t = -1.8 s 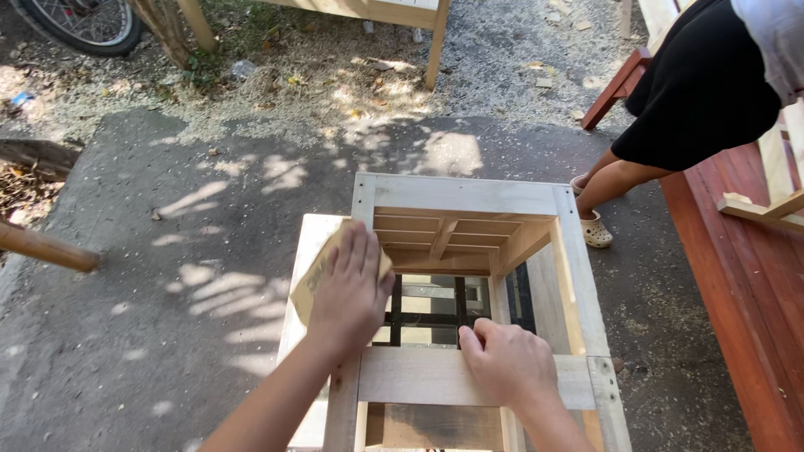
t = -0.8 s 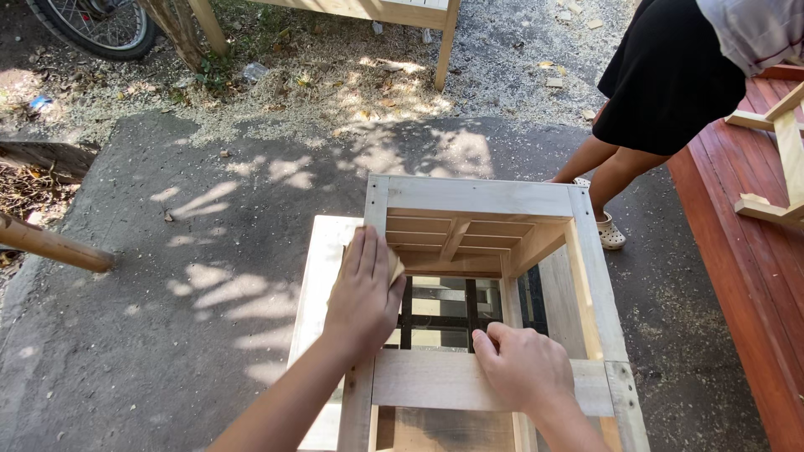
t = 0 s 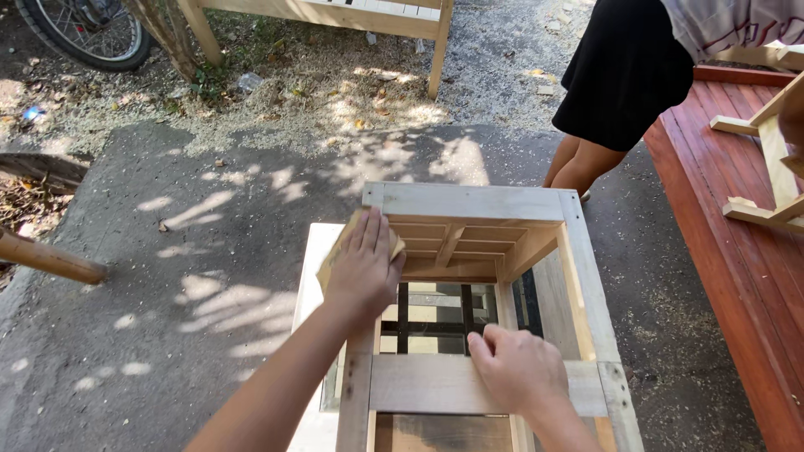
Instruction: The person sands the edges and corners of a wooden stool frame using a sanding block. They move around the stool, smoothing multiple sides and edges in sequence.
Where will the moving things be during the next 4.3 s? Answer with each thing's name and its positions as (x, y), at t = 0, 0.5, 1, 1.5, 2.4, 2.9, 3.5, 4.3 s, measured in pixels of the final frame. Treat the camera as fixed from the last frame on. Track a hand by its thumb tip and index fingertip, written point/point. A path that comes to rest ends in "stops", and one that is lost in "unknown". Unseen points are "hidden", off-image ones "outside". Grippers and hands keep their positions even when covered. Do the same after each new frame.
folded tan and black sandpaper: (357, 254) (347, 284) (345, 268) (350, 226) (341, 280) (342, 267) (350, 218) (340, 272)
left hand: (398, 254)/(378, 218) (394, 296)/(377, 254) (398, 275)/(380, 233) (395, 226)/(378, 191) (386, 297)/(373, 251) (392, 281)/(377, 236) (393, 221)/(376, 184) (386, 286)/(372, 241)

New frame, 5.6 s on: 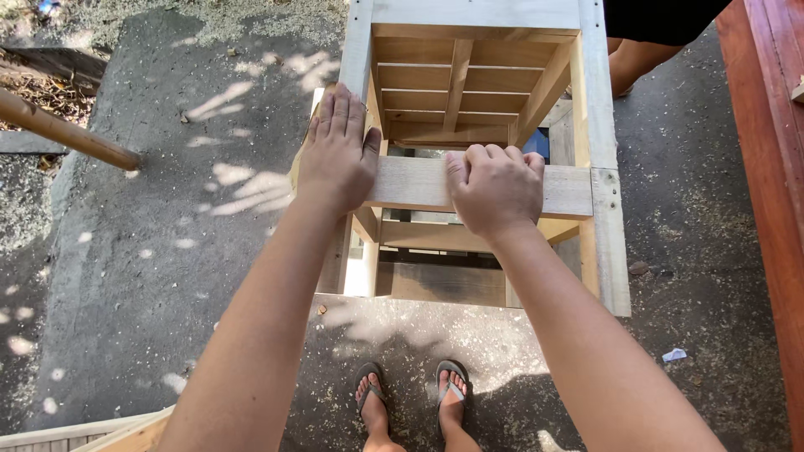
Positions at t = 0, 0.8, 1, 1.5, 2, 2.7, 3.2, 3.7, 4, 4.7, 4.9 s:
folded tan and black sandpaper: (327, 141) (327, 212) (339, 192) (320, 229) (326, 239) (331, 197) (337, 168) (342, 171) (330, 238) (343, 230) (357, 122)
left hand: (376, 130)/(355, 92) (377, 228)/(365, 182) (382, 204)/(366, 159) (375, 253)/(358, 198) (381, 251)/(362, 194) (373, 212)/(354, 162) (381, 171)/(360, 126) (389, 170)/(367, 125) (377, 251)/(362, 201) (367, 247)/(345, 199) (387, 120)/(365, 84)
right hand: (452, 147)/(468, 169) (460, 138)/(470, 174) (460, 141)/(470, 175) (458, 141)/(467, 173) (460, 141)/(469, 175) (461, 142)/(467, 179) (461, 143)/(469, 177) (462, 148)/(471, 186) (461, 149)/(471, 180) (459, 153)/(469, 189) (461, 154)/(471, 191)

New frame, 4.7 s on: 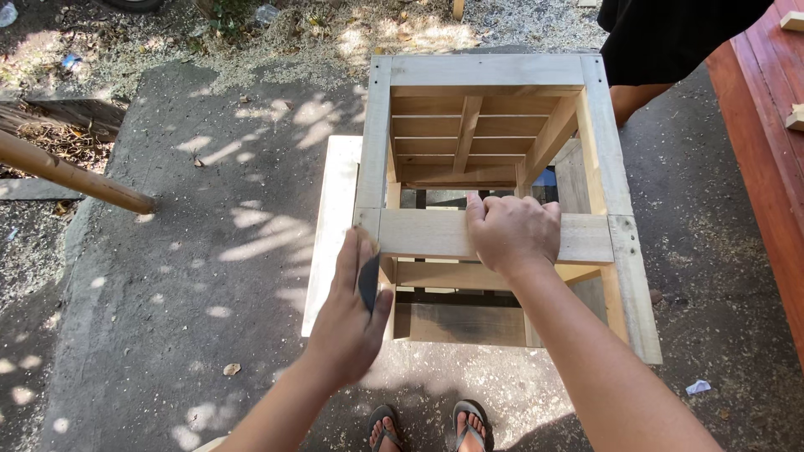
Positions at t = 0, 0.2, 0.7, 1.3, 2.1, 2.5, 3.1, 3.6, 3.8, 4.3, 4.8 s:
folded tan and black sandpaper: (361, 274) (371, 167) (367, 220) (352, 255) (340, 286) (334, 309) (338, 298) (330, 306) (336, 287) (328, 322) (339, 313)
left hand: (385, 290)/(361, 243) (400, 166)/(377, 132) (393, 224)/(365, 185) (399, 264)/(380, 217) (400, 289)/(383, 233) (403, 323)/(394, 267) (406, 322)/(388, 264) (399, 325)/(388, 268) (399, 320)/(384, 263) (394, 346)/(383, 286) (385, 349)/(376, 292)
right hand: (472, 196)/(482, 228) (473, 196)/(483, 230) (472, 199)/(482, 226) (473, 191)/(484, 220) (478, 179)/(486, 207) (480, 174)/(489, 200) (479, 173)/(485, 200) (481, 172)/(489, 197) (478, 171)/(487, 198) (479, 175)/(487, 204) (477, 177)/(485, 205)

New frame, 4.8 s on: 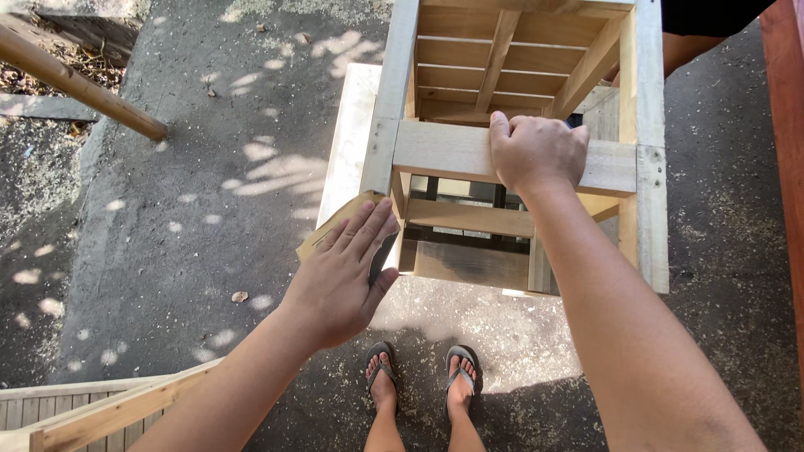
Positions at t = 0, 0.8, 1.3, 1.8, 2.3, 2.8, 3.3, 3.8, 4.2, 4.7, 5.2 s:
folded tan and black sandpaper: (348, 237) (392, 121) (375, 208) (388, 121) (398, 81) (384, 161) (377, 191) (383, 104) (380, 153) (365, 206) (383, 100)
left hand: (390, 276)/(386, 222) (419, 126)/(397, 89) (403, 226)/(382, 179) (414, 123)/(392, 89) (424, 76)/(388, 45) (408, 165)/(383, 130) (408, 202)/(386, 157) (434, 106)/(406, 62) (421, 165)/(401, 122) (407, 222)/(389, 175) (430, 105)/(404, 64)
right hand: (500, 114)/(504, 148) (500, 123)/(505, 157) (500, 122)/(503, 157) (501, 123)/(504, 153) stops

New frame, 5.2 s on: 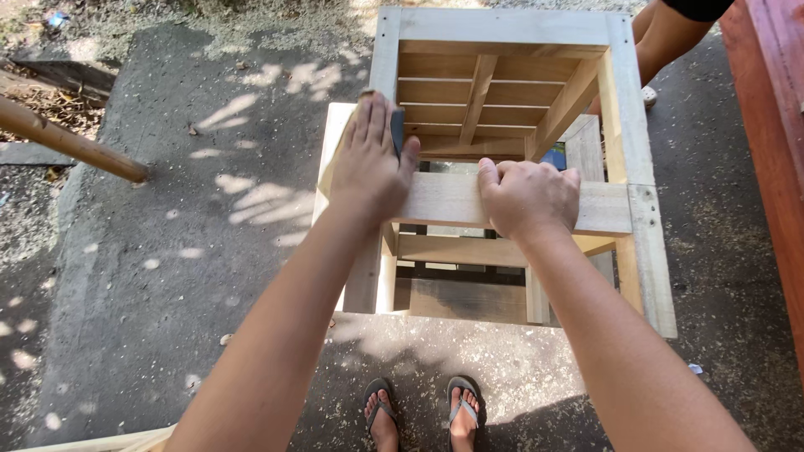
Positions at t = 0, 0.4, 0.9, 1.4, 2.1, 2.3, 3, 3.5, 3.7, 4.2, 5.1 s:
folded tan and black sandpaper: (367, 138) (373, 187) (364, 245) (380, 157) (361, 197) (360, 230) (363, 221) (361, 243) (379, 185) (374, 176) (363, 138)
left hand: (414, 141)/(386, 102) (409, 197)/(385, 157) (402, 264)/(380, 216) (415, 164)/(386, 125) (416, 203)/(394, 157) (405, 247)/(385, 201) (410, 236)/(387, 189) (407, 260)/(385, 206) (414, 201)/(389, 158) (403, 196)/(398, 162) (416, 153)/(409, 125)
right hand: (488, 163)/(492, 192) (483, 165)/(492, 194) (487, 162)/(491, 189) (488, 161)/(494, 187) (487, 162)/(492, 188) (484, 164)/(493, 193) (486, 165)/(493, 196) (487, 163)/(491, 188) (478, 162)/(490, 194) (451, 173)/(464, 207) (461, 180)/(470, 205)

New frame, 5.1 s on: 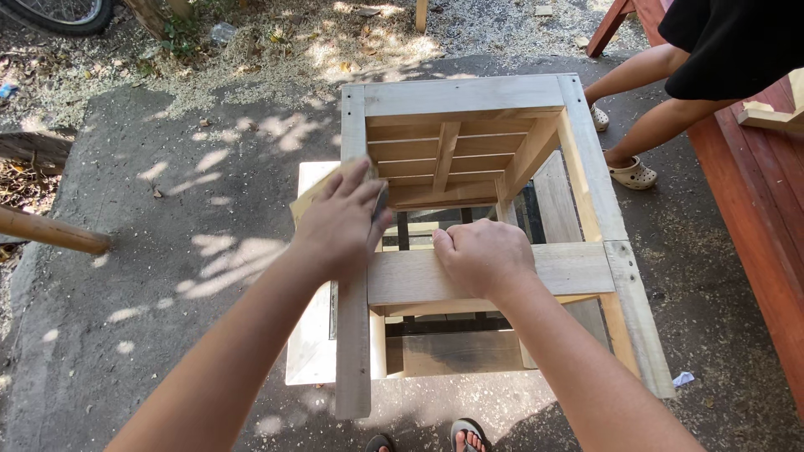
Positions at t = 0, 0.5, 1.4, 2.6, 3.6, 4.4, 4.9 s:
folded tan and black sandpaper: (337, 201) (340, 228) (346, 161) (354, 328) (336, 279) (360, 334) (368, 311)
left hand: (392, 211)/(381, 181) (372, 255)/(376, 231) (389, 160)/(367, 122) (385, 347)/(357, 292) (386, 274)/(352, 231) (389, 355)/(366, 299) (399, 329)/(371, 273)
right hand: (440, 233)/(451, 253) (437, 232)/(446, 252) (440, 234)/(448, 255) (436, 210)/(443, 225) (450, 216)/(468, 225) (459, 196)/(471, 220) (466, 194)/(477, 215)

